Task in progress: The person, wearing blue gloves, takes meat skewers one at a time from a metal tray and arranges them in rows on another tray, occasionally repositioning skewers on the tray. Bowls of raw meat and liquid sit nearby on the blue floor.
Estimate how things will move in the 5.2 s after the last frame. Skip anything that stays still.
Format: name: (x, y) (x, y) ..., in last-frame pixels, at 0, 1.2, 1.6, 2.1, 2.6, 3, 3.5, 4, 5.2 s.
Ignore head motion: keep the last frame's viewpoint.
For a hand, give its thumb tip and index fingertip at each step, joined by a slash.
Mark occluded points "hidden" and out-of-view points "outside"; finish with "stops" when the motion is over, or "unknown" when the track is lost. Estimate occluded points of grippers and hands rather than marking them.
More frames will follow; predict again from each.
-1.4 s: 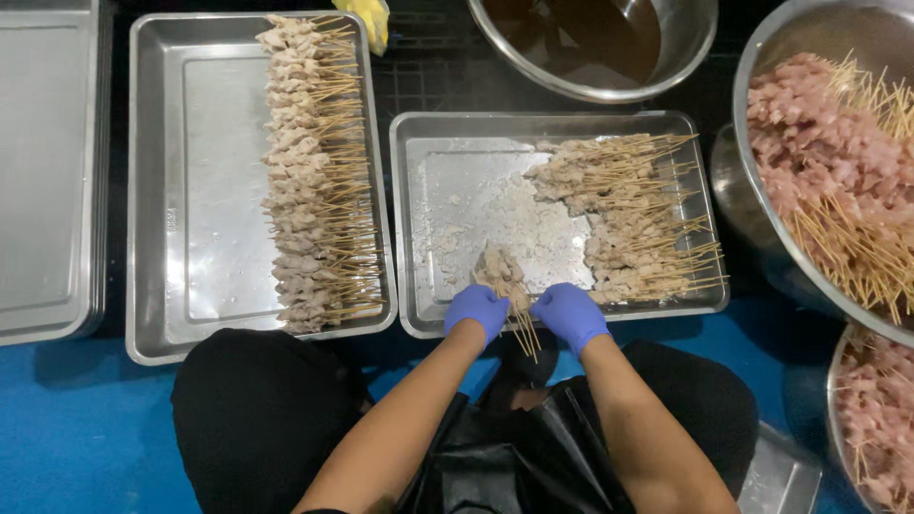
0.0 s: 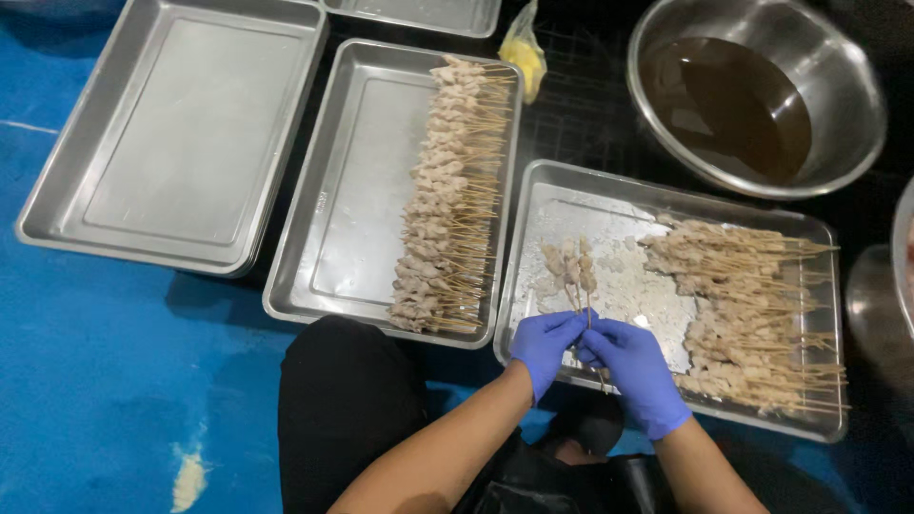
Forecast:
bunch of pale meat skewers: (571, 271) (452, 165) hidden hidden hidden hidden hidden hidden hidden
bunch of pale meat skewers: hidden (590, 339) (590, 339) (606, 356) (590, 327) (576, 304) (569, 292) (578, 289) (582, 277)
left hand: (581, 318)/(591, 317) (505, 181)/(511, 177) (521, 192)/(529, 190) (601, 372)/(577, 361) (589, 348)/(583, 357) (571, 334)/(572, 342) (553, 332)/(554, 330) (558, 328)/(559, 327) (579, 319)/(583, 320)
right hand: (589, 332)/(580, 329) (480, 156)/(483, 155) (554, 188)/(557, 178) (620, 393)/(643, 392) (594, 351)/(592, 354) (585, 340)/(582, 343) (575, 335)/(577, 331) (586, 336)/(582, 324) (597, 335)/(594, 327)

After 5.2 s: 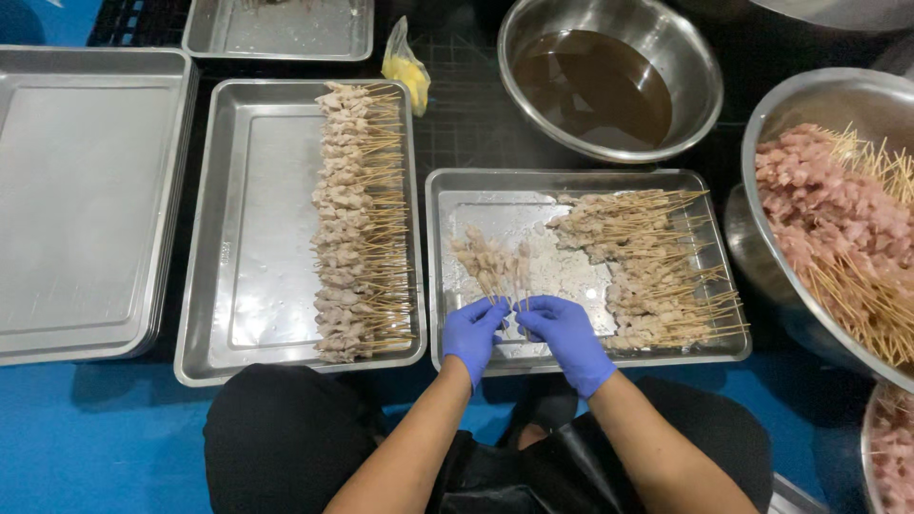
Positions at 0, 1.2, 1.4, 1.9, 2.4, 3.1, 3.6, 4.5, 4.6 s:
bunch of pale meat skewers: (491, 267) (515, 274) (510, 271) (514, 265) (500, 270) (507, 265) (540, 260) (472, 203) (443, 173)
left hand: (503, 307)/(508, 307) (509, 323)/(506, 320) (503, 320)/(503, 318) (489, 307)/(494, 305) (499, 313)/(503, 306) (496, 309)/(503, 303) (485, 304)/(493, 299) (486, 276)/(470, 245) (468, 251)/(448, 221)
right hand: (522, 317)/(519, 311) (516, 316)/(515, 312) (519, 313)/(518, 313) (539, 310)/(534, 308) (506, 321)/(504, 318) (517, 314)/(514, 313) (548, 302)/(549, 299) (492, 253)/(490, 248) (472, 224)/(467, 220)

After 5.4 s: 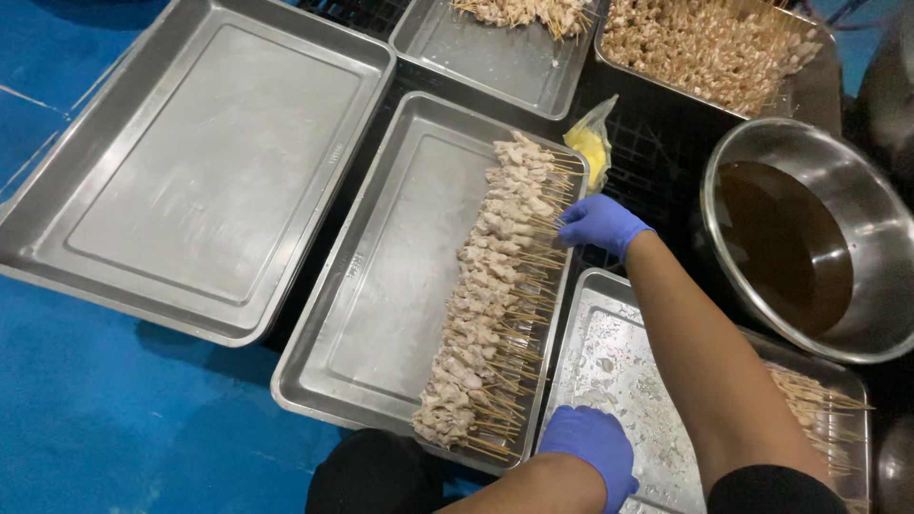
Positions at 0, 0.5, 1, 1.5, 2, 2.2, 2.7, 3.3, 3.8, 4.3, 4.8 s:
bunch of pale meat skewers: hidden hidden hidden hidden hidden hidden hidden hidden (725, 384) (729, 388) (649, 424)
left hand: (636, 489)/(606, 464) (630, 498)/(603, 466) (628, 502)/(598, 468) (624, 507)/(595, 459) (624, 513)/(600, 481) (625, 512)/(598, 481) outside/(596, 462) outside/(579, 450) (604, 495)/(571, 462) (607, 508)/(574, 474) (621, 511)/(590, 508)
right hand: (559, 237)/(555, 232) (568, 212)/(564, 204) (584, 219)/(571, 211) (576, 226)/(574, 223) (592, 193)/(590, 187) (579, 199)/(574, 194) (596, 271)/(597, 252) (791, 419)/(781, 385) (758, 414)/(765, 376) (766, 406)/(776, 389) (672, 467)/(676, 455)

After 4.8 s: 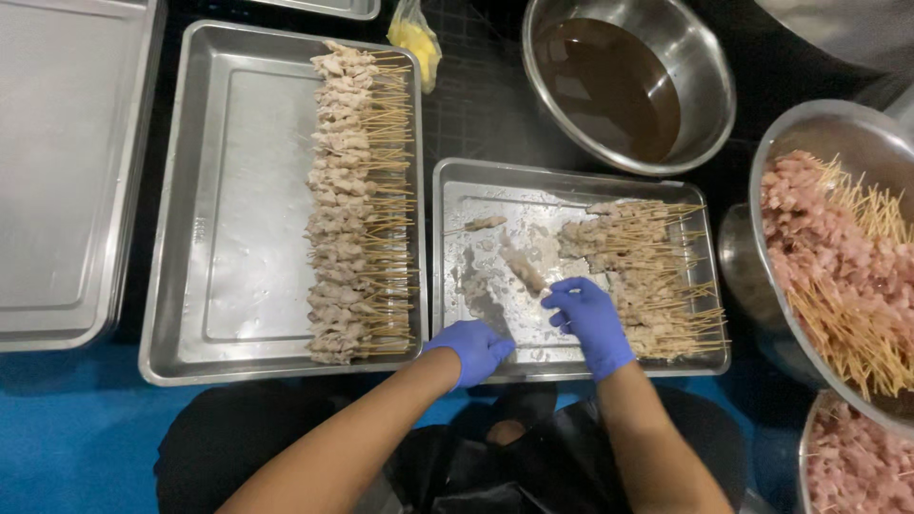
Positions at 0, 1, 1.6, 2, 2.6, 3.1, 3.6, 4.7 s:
bunch of pale meat skewers: (526, 273) (490, 267) (498, 259) (499, 258) (516, 269) (518, 276) (495, 277) (523, 266)
left hand: (511, 347)/(491, 357) (497, 311)/(498, 324) (486, 301)/(492, 303) (493, 309)/(491, 309) (492, 319)/(486, 319) (491, 327)/(488, 319) (483, 312)/(486, 312) (442, 249)/(441, 247)
right hand: (550, 300)/(553, 290) (510, 323)/(508, 306) (518, 310)/(514, 300) (503, 318)/(502, 300) (513, 307)/(506, 297) (499, 314)/(492, 315) (488, 320)/(481, 328) (515, 300)/(507, 300)

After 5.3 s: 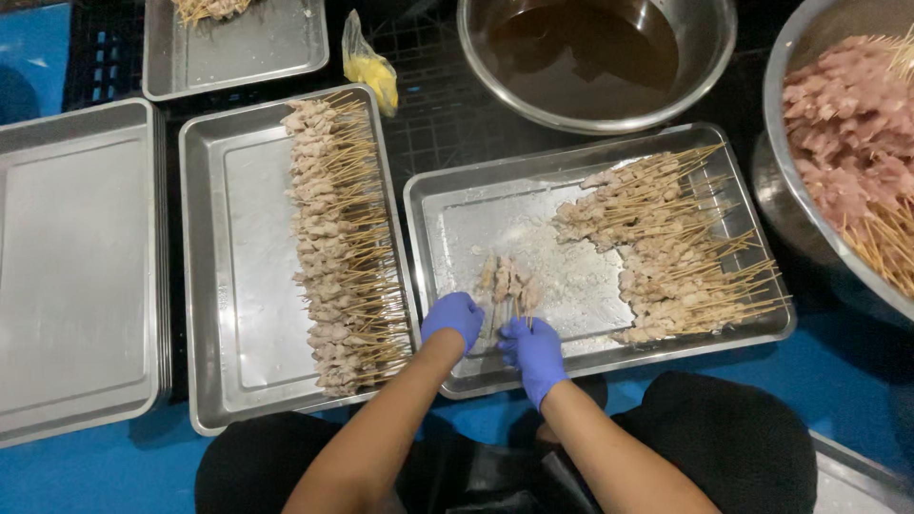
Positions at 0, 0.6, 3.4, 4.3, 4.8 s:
bunch of pale meat skewers: (516, 288) (503, 283) (303, 116) hidden hidden
left hand: (480, 309)/(473, 310) (499, 318)/(493, 320) unknown
right hand: (514, 321)/(508, 326) (504, 312)/(498, 319) (360, 110)/(355, 97) (648, 209)/(633, 196) (634, 217)/(640, 213)

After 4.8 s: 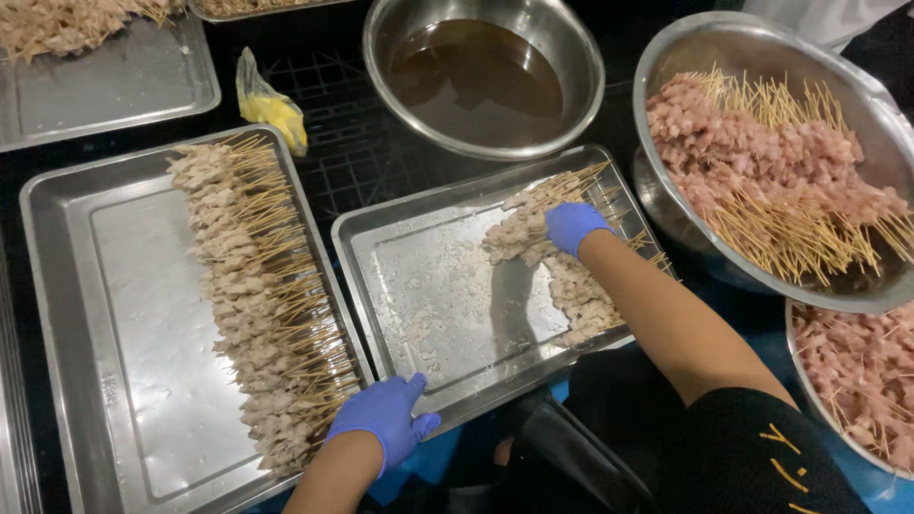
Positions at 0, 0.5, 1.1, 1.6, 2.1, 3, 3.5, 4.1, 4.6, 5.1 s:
bunch of pale meat skewers: (518, 236) (482, 282) (418, 330) (415, 334) (420, 337) (434, 323) (433, 309) (432, 313) (424, 313) (437, 309)
left hand: (434, 418)/(418, 381) (453, 399)/(440, 398) (426, 356)/(438, 356) (434, 367)/(441, 373) (434, 373)/(442, 379) (433, 376)/(437, 382) (426, 366)/(432, 370) (436, 371)/(440, 372) (436, 370)/(438, 373) (433, 364)/(438, 365)
right hand: (552, 231)/(556, 227) (516, 293)/(517, 301) (442, 387)/(437, 360) (444, 367)/(443, 372) (450, 370)/(451, 378) (436, 367)/(435, 375) (462, 341)/(461, 346) (440, 357)/(436, 361) (439, 356)/(436, 363) (456, 343)/(459, 350)

